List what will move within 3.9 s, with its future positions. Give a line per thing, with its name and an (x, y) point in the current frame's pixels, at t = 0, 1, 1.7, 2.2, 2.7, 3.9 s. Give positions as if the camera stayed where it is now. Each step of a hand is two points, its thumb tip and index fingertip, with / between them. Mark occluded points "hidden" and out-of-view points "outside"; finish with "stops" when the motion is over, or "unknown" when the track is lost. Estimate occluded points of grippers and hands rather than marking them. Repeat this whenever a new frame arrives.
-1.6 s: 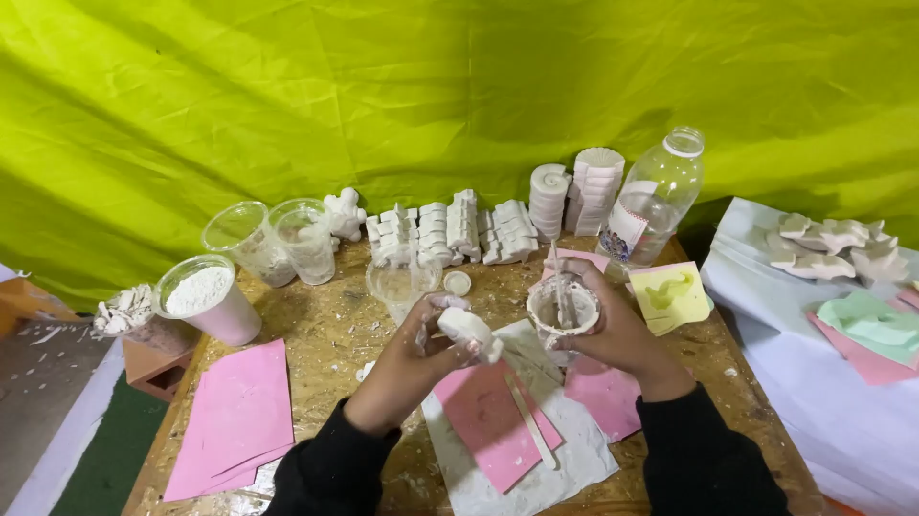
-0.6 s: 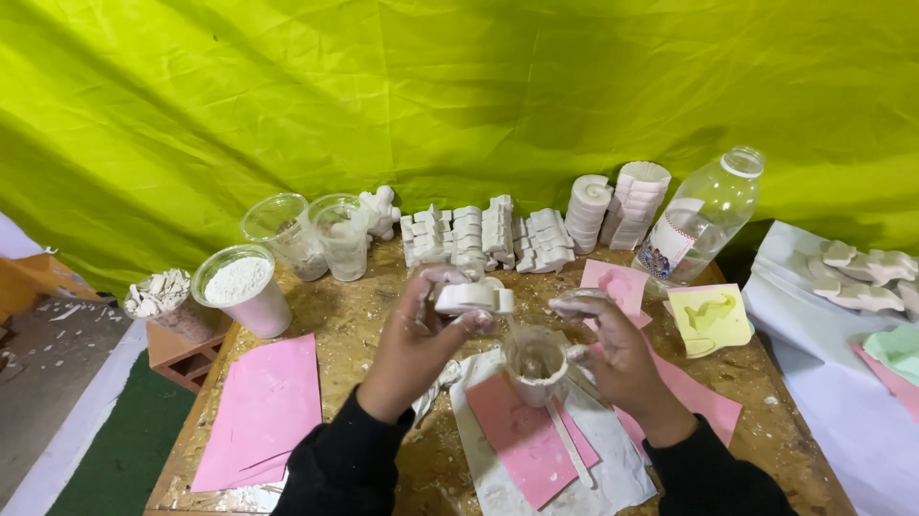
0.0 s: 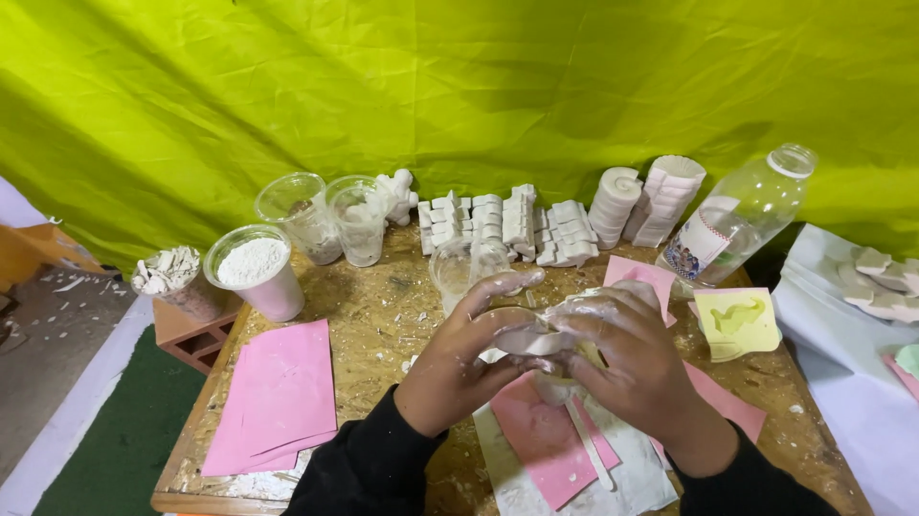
small white plaster figurine: (531, 341) (502, 255) (480, 270) (481, 265) (484, 286) (494, 263)
clear plastic water cup: (467, 272) (432, 263) (417, 256) stops
clear plastic spoon: hidden (442, 237) (418, 236) stops
white bottle cap: (509, 282) (509, 282) (538, 313) stops
left hand: (537, 364)/(543, 320) (455, 293)/(395, 240) (444, 279)/(380, 237) (441, 278)/(380, 235) (450, 283)/(379, 238) (444, 276)/(363, 268)
right hand: (570, 349)/(562, 323) (516, 266)/(514, 255) (493, 282)/(500, 257) (500, 280)/(512, 254) (556, 284)/(552, 262) (517, 255)/(530, 257)

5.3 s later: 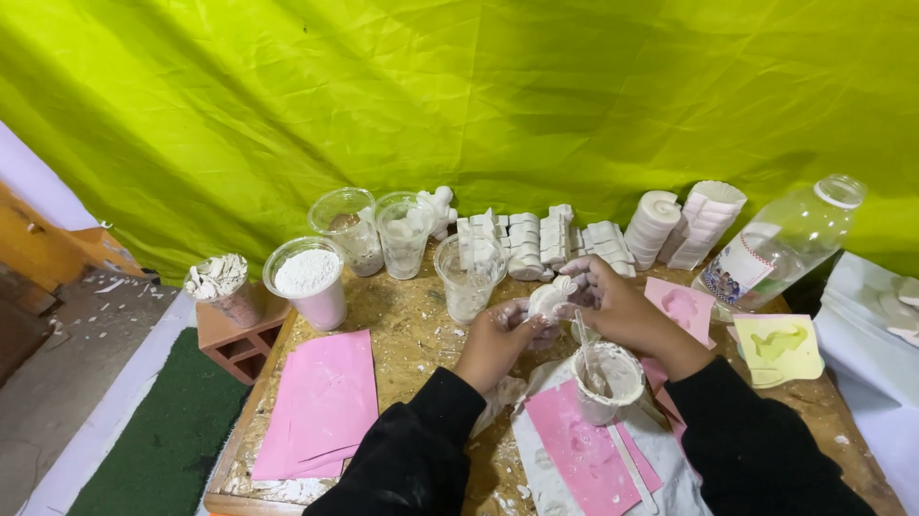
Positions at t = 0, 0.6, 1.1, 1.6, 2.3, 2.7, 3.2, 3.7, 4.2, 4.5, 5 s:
small white plaster figurine: (553, 298) (547, 290) (544, 285) (535, 284) (542, 286) (527, 286) (529, 281) (535, 297) (535, 297) (533, 302) (534, 286)
left hand: (547, 322)/(545, 308) (543, 319)/(532, 297) (544, 315)/(528, 290) (527, 304)/(520, 285) (549, 324)/(510, 293) (550, 334)/(519, 293) (552, 337)/(525, 295) (549, 334)/(529, 296) (541, 348)/(527, 308) (542, 346)/(518, 305) (565, 332)/(525, 282)
right hand: (553, 318)/(563, 276) (565, 306)/(571, 256) (548, 333)/(548, 327) (572, 322)/(558, 319) (556, 304)/(556, 275) (545, 300)/(544, 275) (548, 296)/(558, 282) (584, 284)/(585, 270) (578, 328)/(561, 292) (556, 311)/(550, 287) (554, 286)/(566, 281)

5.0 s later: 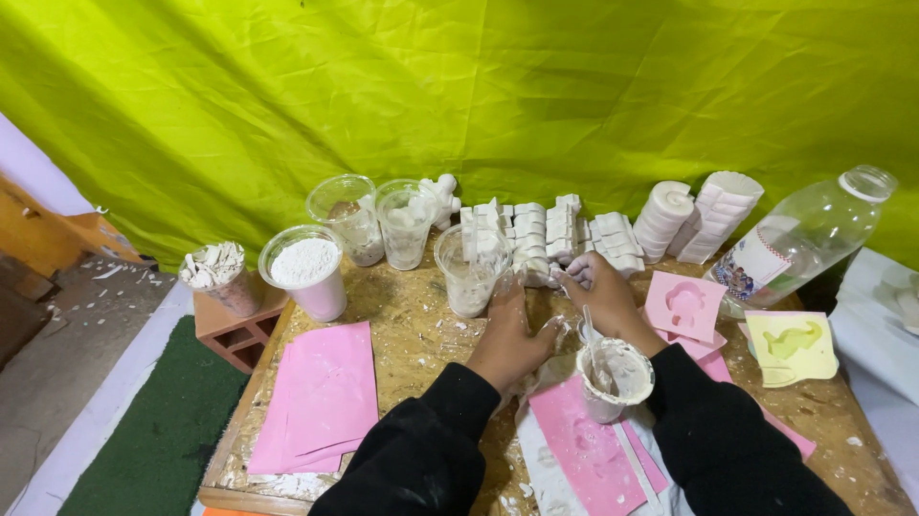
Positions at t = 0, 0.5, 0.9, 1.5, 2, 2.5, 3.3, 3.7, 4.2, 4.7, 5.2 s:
small plaster-coated mixing cup: (612, 378) (612, 378) (612, 378) (612, 378) (613, 379) (594, 384) (578, 375) (569, 366) (596, 364) (586, 372) (586, 372)
plaster-coated plastic spoon: (593, 348) (593, 348) (593, 348) (593, 348) (594, 351) (616, 378) (615, 396) (610, 381) (636, 344) (626, 339) (631, 336)
left hand: (571, 324)/(530, 273) (561, 323)/(525, 274) (565, 318)/(531, 271) (550, 332)/(521, 286) (595, 414)/(583, 313) (615, 421)/(608, 347) (601, 385)/(590, 331) (590, 383)/(581, 324) (606, 417)/(601, 326) (585, 360)/(589, 329) (582, 359)/(589, 331)
right hand: (560, 277)/(573, 271) (546, 303)/(562, 273) (557, 284)/(567, 271) (557, 291)/(570, 267) (645, 236)/(644, 235) (616, 376)/(603, 356) (614, 402)/(603, 389) (642, 385)/(658, 372) (662, 332)/(676, 307) (676, 324)/(681, 311) (682, 320)/(689, 305)

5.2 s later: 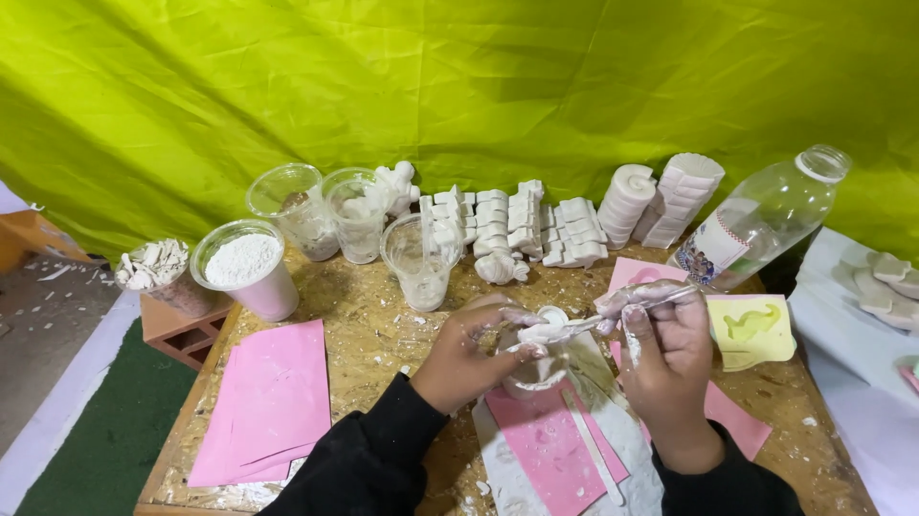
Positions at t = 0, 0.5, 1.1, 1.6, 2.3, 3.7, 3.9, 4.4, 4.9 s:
plaster-coated plastic spoon: (589, 324) (597, 326) (595, 316) (602, 319) (597, 337) (583, 312) (638, 284) (595, 334) hidden
clear plastic water cup: (421, 261) (421, 261) (421, 261) (421, 261) (421, 261) (423, 252) (433, 253) (484, 284) (515, 314)
clear plastic spoon: (427, 236) (427, 236) (427, 236) (427, 236) (427, 236) (428, 232) (448, 232) (496, 308) (535, 345)
left hand: (534, 350)/(541, 322) (533, 344)/(536, 333) (535, 345)/(544, 331) (528, 341)/(538, 336) (532, 343)/(548, 318) (452, 283)/(384, 219) (453, 283)/(409, 221) (493, 326)/(454, 252) (519, 339)/(493, 287)
right hand: (634, 307)/(641, 292) (569, 343)/(575, 323) (567, 341)/(579, 320) (572, 344)/(591, 354) (564, 345)/(567, 314) (568, 337)/(586, 318) (617, 299)/(633, 278) (582, 353)/(567, 321) (566, 382)/(556, 339)

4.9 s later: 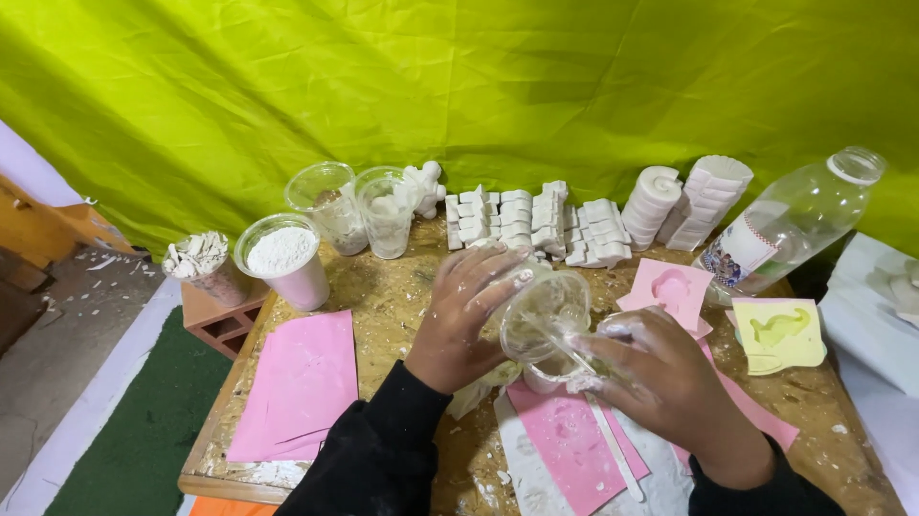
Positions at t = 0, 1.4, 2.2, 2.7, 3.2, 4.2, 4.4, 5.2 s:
clear plastic water cup: (538, 312) (544, 300) (546, 296) (540, 289) (548, 296) (548, 298) (543, 296) (509, 277)
clear plastic spoon: (557, 344) (598, 351) (596, 353) (611, 345) (600, 361) (623, 348) (631, 357) (518, 299)
left hand: (543, 337)/(519, 284) (572, 332)/(581, 331) (577, 350)/(576, 334) (561, 330)/(560, 323) (560, 332)/(564, 339) (575, 335)/(576, 332) (581, 339)/(569, 330) (506, 308)/(474, 258)
right hand: (588, 380)/(580, 337) (623, 394)/(635, 376) (606, 384)/(623, 370) (630, 395)/(656, 379) (613, 395)/(629, 378) (660, 394)/(688, 393) (662, 402)/(689, 396) (636, 346)/(633, 327)

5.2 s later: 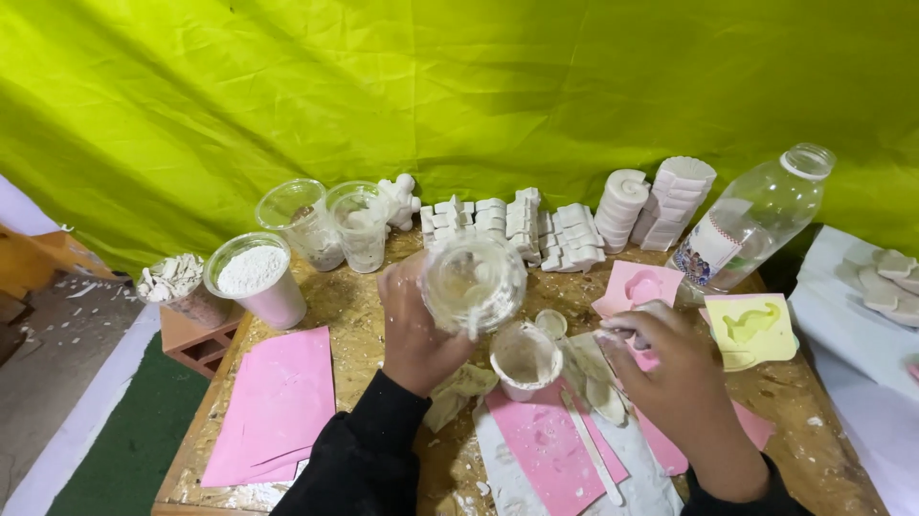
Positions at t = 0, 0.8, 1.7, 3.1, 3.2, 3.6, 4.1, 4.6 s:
plaster-coated plastic spoon: (592, 373) (647, 269) (529, 240) (540, 334) (553, 323) (553, 332) (581, 314) (533, 333)
clear plastic water cup: (472, 284) (471, 283) (399, 260) (381, 271) stops
clear plastic spoon: (481, 305) (458, 274) hidden hidden hidden hidden hidden hidden
plastic cup of white powder: (257, 281) (257, 281) (257, 281) (251, 278) (253, 280) (292, 291) (465, 346) (468, 341)
left hand: (474, 315)/(439, 268) (480, 323)/(441, 253) (426, 295)/(366, 262) (297, 270)/(212, 286) (299, 270)/(211, 286) (349, 269)/(247, 259) (474, 389)/(465, 299) (482, 378)/(463, 297)
right hand: (605, 346)/(603, 328) (622, 281)/(657, 265) (602, 230)/(604, 230) (579, 295)/(560, 303) (571, 304)/(552, 310) (631, 300)/(603, 298) (619, 312)/(635, 286) (541, 337)/(551, 321)

